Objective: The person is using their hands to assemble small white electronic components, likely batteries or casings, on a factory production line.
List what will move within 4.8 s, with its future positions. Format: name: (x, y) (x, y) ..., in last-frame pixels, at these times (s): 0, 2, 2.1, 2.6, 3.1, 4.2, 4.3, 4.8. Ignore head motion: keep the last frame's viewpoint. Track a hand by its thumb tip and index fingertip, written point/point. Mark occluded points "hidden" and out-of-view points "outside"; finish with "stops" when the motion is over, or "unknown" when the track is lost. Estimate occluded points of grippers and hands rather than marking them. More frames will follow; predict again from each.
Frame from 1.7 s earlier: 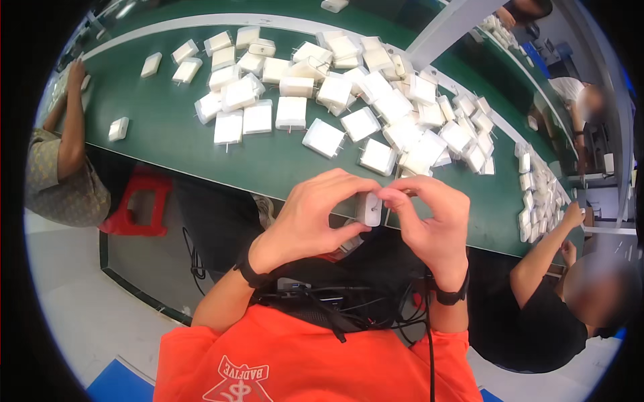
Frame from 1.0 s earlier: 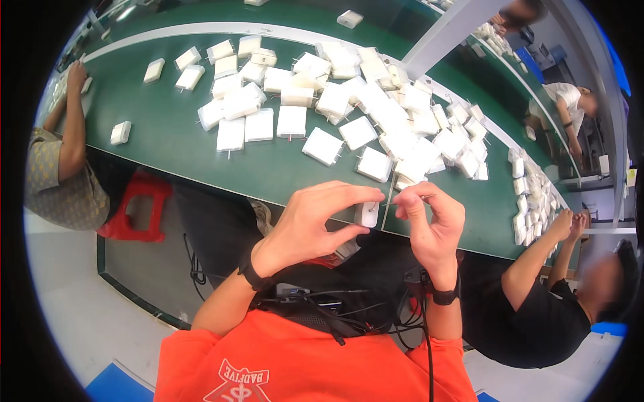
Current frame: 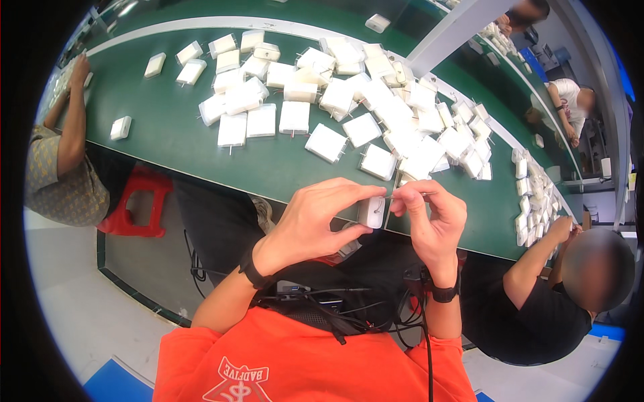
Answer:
thin metal pick tool: (391, 198) (384, 204) (387, 202) (391, 206) (391, 211) (395, 208) (404, 205) (424, 201)
right hand: (402, 188)/(396, 190) (386, 200)/(381, 197) (390, 202)/(385, 199) (398, 209)/(394, 206) (397, 212)/(393, 207) (407, 203)/(401, 207) (407, 201)/(398, 204) (445, 189)/(427, 203)

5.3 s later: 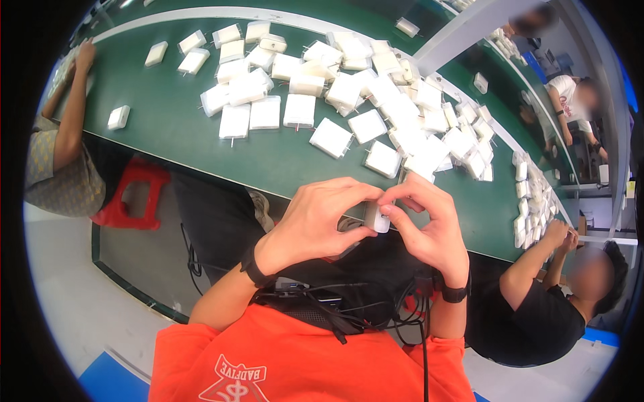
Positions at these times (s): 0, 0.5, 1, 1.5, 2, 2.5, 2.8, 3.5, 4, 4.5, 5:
thin metal pick tool: (422, 197) (416, 195) (410, 192) (415, 205) (407, 201) (404, 201) (399, 202) hidden hidden hidden hidden
left hand: (365, 228)/(378, 198) (363, 230)/(379, 198) (366, 227)/(384, 194) (365, 227)/(381, 198) (363, 228)/(383, 197) (365, 227)/(384, 199) (365, 228)/(384, 198) (365, 228)/(382, 193) (369, 226)/(384, 190) (366, 229)/(382, 189) (368, 229)/(384, 182)
right hand: (388, 209)/(388, 200) (400, 206)/(394, 202) (405, 203)/(402, 196) (424, 198)/(413, 197) (417, 192)/(411, 196) (411, 193)/(410, 195) (405, 198)/(405, 197) (423, 192)/(418, 200) (386, 210)/(394, 204) (391, 210)/(391, 206) (390, 200)/(391, 199)

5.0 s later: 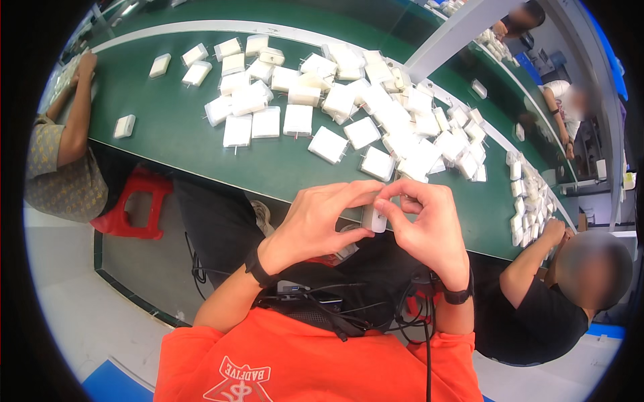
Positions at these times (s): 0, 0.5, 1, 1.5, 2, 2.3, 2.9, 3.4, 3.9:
white plug charger: (374, 217) (377, 216) (377, 216) (377, 215) (375, 213) (373, 212) (375, 216) (384, 219) (409, 214)
thin metal pick tool: hidden hidden (400, 204) hidden hidden hidden (386, 191) (437, 210) (431, 208)
left hand: (365, 231)/(378, 185) (365, 230)/(383, 199) (365, 229)/(384, 198) (366, 231)/(385, 197) (365, 230)/(384, 196) (363, 232)/(377, 200) (362, 231)/(374, 199) (358, 232)/(379, 207) (359, 235)/(374, 204)
right hand: (385, 201)/(385, 200) (415, 188)/(406, 192) (405, 199)/(402, 198) unknown

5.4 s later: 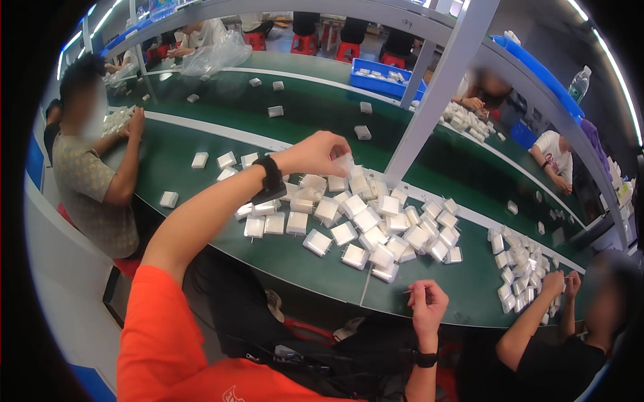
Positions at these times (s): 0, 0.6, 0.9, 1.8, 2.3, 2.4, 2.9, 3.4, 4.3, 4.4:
white plug charger: (344, 163) (356, 286) (355, 290) (356, 288) (357, 291) stops
thin metal pick tool: (410, 290) hidden hidden hidden hidden hidden (375, 281) stops
left hand: (344, 180)/(345, 159) (360, 304)/(356, 276) (355, 302)/(355, 278) (352, 302)/(356, 276) (353, 304)/(363, 276) stops
right hand: (418, 281)/(411, 287) (387, 287)/(383, 285) (364, 293)/(367, 285) (365, 285)/(369, 281) (381, 274)/(378, 271) (392, 271)/(381, 271) (380, 276)/(378, 275) stops

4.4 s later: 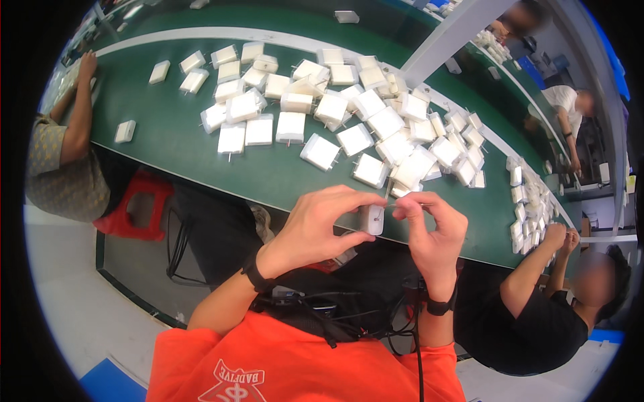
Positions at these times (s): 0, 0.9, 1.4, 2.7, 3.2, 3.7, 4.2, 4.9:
right hand: (399, 202)/(400, 200) (385, 221)/(385, 206) (378, 210)/(379, 205) (390, 202)/(387, 199) (390, 199)/(386, 198) (389, 200)/(385, 197) (380, 191)/(381, 196) (379, 226)/(383, 217)

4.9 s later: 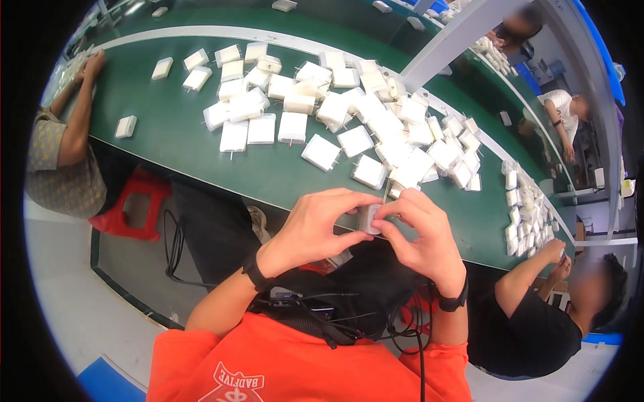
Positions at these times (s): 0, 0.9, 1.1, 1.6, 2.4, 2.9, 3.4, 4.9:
thin metal pick tool: hidden hidden hidden (398, 200) (395, 203) (406, 203) (418, 203) (389, 206)
right hand: (380, 225)/(384, 215) (395, 189)/(395, 192) (410, 187)/(401, 187) (398, 195)/(393, 194) (394, 198)/(390, 195) (380, 195)/(382, 194) (413, 191)/(407, 191) (391, 199)/(388, 197)

